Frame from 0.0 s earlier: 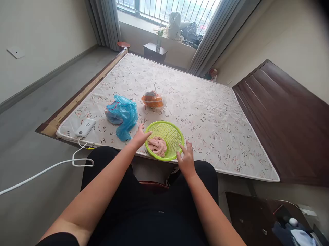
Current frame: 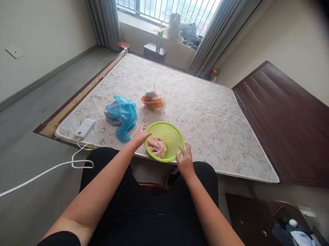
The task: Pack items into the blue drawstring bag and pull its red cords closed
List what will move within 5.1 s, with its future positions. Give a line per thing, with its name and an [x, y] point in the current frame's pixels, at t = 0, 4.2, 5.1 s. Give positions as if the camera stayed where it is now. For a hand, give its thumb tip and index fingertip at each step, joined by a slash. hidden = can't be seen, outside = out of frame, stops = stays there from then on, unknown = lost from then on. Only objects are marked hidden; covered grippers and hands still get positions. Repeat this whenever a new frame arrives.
blue drawstring bag: [125, 115] hidden [166, 151]
green plastic basket: [164, 141] [157, 143] [162, 134]
left hand: [152, 134]/[146, 126] [163, 132]/[159, 113] [152, 132]/[156, 130]

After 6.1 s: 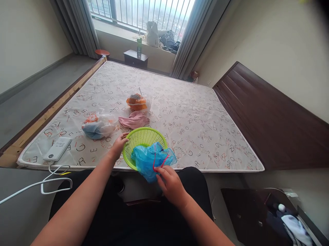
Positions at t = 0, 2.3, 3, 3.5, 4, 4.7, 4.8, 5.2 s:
blue drawstring bag: [152, 160] [156, 157] [156, 157] [160, 154] [157, 152] [157, 148] [156, 149] [155, 154]
green plastic basket: [144, 145] [151, 146] stops

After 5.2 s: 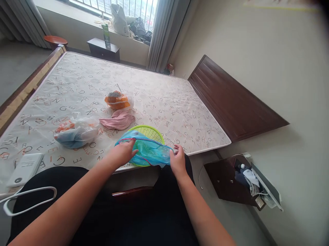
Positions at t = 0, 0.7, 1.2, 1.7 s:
blue drawstring bag: [148, 150] [149, 150] [145, 153] [145, 157]
left hand: [136, 150]/[134, 142] [142, 162]/[139, 162] [139, 163]/[129, 168] [133, 141]/[129, 142]
right hand: [170, 150]/[173, 146] [146, 167]/[143, 160] [153, 165]/[148, 164] [156, 175]/[154, 177]

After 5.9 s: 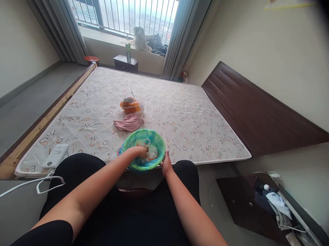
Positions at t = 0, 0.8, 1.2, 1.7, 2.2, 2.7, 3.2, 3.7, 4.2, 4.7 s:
blue drawstring bag: [144, 141] [147, 141] [148, 143] [154, 146] [159, 144] [158, 145] [148, 142] [153, 141] [157, 143] [148, 139]
green plastic basket: [144, 150] [141, 143] [139, 145] [143, 143] [135, 136] stops
clear plastic bag with blue and orange items: [149, 152] [137, 143] [137, 143] [137, 143] [137, 143] [137, 143] [137, 143] [137, 143] [137, 143] hidden
left hand: [150, 149]/[149, 147] [130, 137]/[127, 139] [133, 134]/[131, 137] [143, 135]/[143, 137] [161, 150]/[165, 150] [151, 139]/[156, 136] [153, 148]/[160, 143] [130, 123]/[135, 123] [134, 121]/[135, 128] [142, 112]/[147, 118]
right hand: [167, 151]/[161, 149] [165, 153]/[166, 153] [161, 152]/[161, 152] [159, 160]/[161, 158] [160, 158]/[163, 157] [170, 148]/[174, 149] [159, 151]/[161, 151] [173, 143]/[177, 145] [185, 135]/[191, 132] [192, 125]/[199, 116]

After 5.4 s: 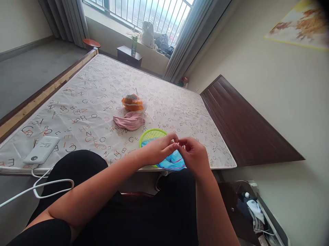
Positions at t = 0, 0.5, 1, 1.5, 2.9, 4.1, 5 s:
blue drawstring bag: [170, 160] [167, 162] [161, 152] [161, 151] [162, 158] [156, 146] [160, 153]
left hand: [180, 144]/[176, 146] [176, 143]/[178, 134] [175, 153]/[177, 151] [179, 156]/[181, 152] [176, 147]/[171, 153] [174, 158]/[175, 160] [151, 138]/[149, 144]
right hand: [175, 143]/[177, 143] [170, 151]/[170, 147] [198, 132]/[197, 137] [191, 135]/[191, 136] [180, 153]/[175, 144] [176, 145]/[170, 145] [192, 146]/[191, 147]

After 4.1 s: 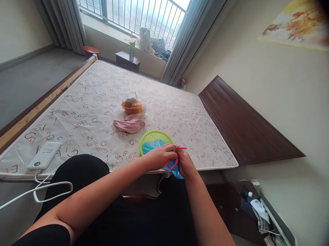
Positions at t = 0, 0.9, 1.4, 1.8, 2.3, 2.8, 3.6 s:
blue drawstring bag: [157, 148] [162, 155] [161, 153] [159, 155] [158, 155] [174, 114] [156, 121]
green plastic basket: [156, 144] [156, 144] [156, 144] [156, 144] [158, 150] [160, 151] [157, 148]
left hand: [175, 159]/[177, 161] [151, 140]/[150, 146] [142, 134]/[140, 136] [143, 154]/[143, 148] [143, 166]/[144, 156] [149, 161]/[149, 151] [148, 151]/[148, 141]
right hand: [177, 146]/[171, 147] [193, 147]/[191, 148] [191, 151]/[188, 148] [166, 172]/[174, 155] [168, 146]/[164, 144] [199, 87]/[198, 86] [160, 112]/[163, 113]

